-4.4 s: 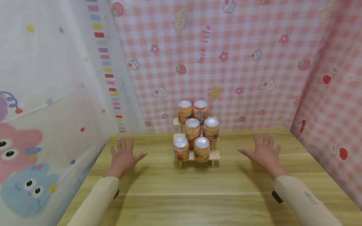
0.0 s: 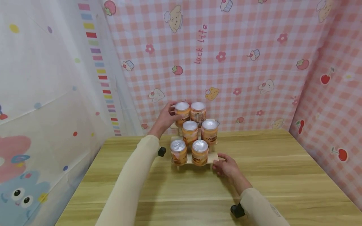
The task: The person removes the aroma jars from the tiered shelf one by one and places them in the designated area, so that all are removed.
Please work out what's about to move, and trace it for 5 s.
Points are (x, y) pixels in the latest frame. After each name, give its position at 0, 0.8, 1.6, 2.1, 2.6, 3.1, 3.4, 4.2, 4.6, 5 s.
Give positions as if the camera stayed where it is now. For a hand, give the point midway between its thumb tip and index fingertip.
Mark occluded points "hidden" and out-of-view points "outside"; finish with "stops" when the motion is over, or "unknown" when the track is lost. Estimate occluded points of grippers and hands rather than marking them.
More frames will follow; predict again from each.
orange aroma jar with silver lid: (182, 112) (177, 110) (146, 132) (151, 161) (171, 175) (176, 179) stops
left hand: (181, 109) (175, 105) (145, 127) (151, 155) (169, 169) (174, 172) (176, 173) (165, 159) (157, 137) (164, 117)

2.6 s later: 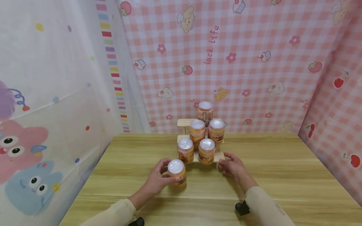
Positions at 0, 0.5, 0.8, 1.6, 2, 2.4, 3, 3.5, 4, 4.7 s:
orange aroma jar with silver lid: (177, 172) (182, 176) stops
orange aroma jar with silver lid: (205, 112) (205, 112) (205, 112) (205, 112) (205, 112) (205, 112) (205, 112) (205, 112) (206, 112) (192, 101)
left hand: (176, 166) (181, 169) (182, 170) (172, 156) (165, 134) (173, 116) (190, 104) (200, 106) (205, 108) (190, 95)

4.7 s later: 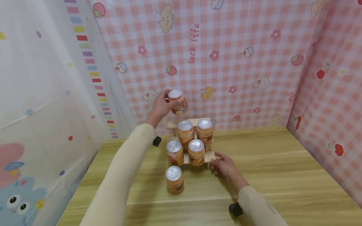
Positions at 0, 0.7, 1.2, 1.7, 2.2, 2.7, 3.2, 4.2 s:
orange aroma jar with silver lid: (178, 102) (149, 110) (137, 134) (143, 154) (149, 167) (154, 179) (156, 181) (156, 181)
left hand: (176, 96) (148, 103) (136, 127) (142, 147) (148, 161) (153, 171) (155, 173) (149, 146)

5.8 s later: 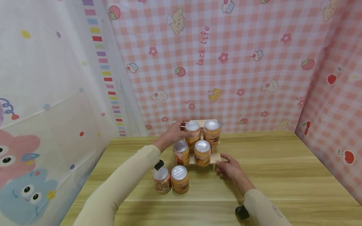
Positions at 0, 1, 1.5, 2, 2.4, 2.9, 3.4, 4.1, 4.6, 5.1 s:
orange aroma jar with silver lid: (192, 132) (187, 126) (174, 119) (161, 128) (151, 139) (139, 157) (135, 170) (141, 177) (142, 179) (144, 181)
left hand: (191, 126) (186, 121) (172, 113) (160, 122) (150, 134) (139, 150) (135, 163) (140, 170) (142, 172) (143, 166)

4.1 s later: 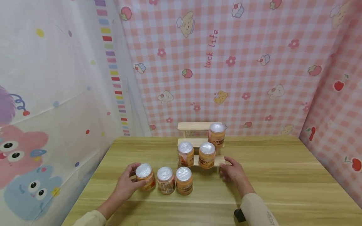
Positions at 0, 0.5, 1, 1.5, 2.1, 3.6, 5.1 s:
left hand: (145, 170) (147, 172) (148, 166) (148, 155) (155, 136) (179, 121) (182, 124)
right hand: (220, 159) (220, 159) (220, 159) (220, 159) (219, 158) (232, 140) (216, 127)

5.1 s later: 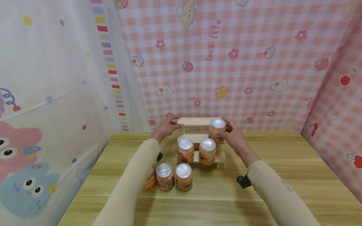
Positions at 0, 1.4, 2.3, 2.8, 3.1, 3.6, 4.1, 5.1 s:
orange aroma jar with silver lid: (217, 131) (236, 134) (227, 168) (213, 179) (208, 179) stops
right hand: (217, 123) (233, 127) (225, 160) (210, 172) (205, 172) (206, 171) (215, 166) (210, 144)

